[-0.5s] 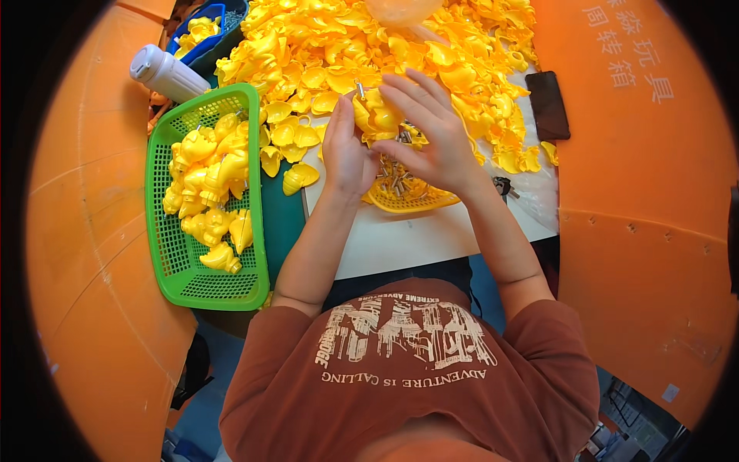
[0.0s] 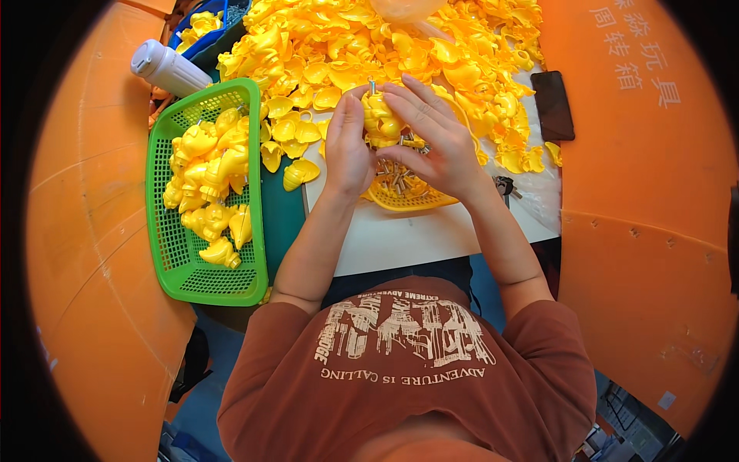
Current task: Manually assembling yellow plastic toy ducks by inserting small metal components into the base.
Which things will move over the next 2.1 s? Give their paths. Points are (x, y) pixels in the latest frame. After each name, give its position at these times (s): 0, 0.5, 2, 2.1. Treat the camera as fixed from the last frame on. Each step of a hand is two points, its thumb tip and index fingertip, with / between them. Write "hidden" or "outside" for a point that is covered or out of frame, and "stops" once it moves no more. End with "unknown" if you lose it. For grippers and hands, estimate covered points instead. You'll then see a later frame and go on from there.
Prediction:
yellow plastic toy with metal pin: (381, 118) (385, 115) (398, 116) (397, 114)
left hand: (344, 96)/(376, 84) (353, 95)/(379, 85) (395, 130)/(384, 91) (395, 129)/(384, 90)
right hand: (386, 153)/(387, 96) (386, 150)/(390, 96) (425, 109)/(416, 87) (422, 109)/(414, 86)

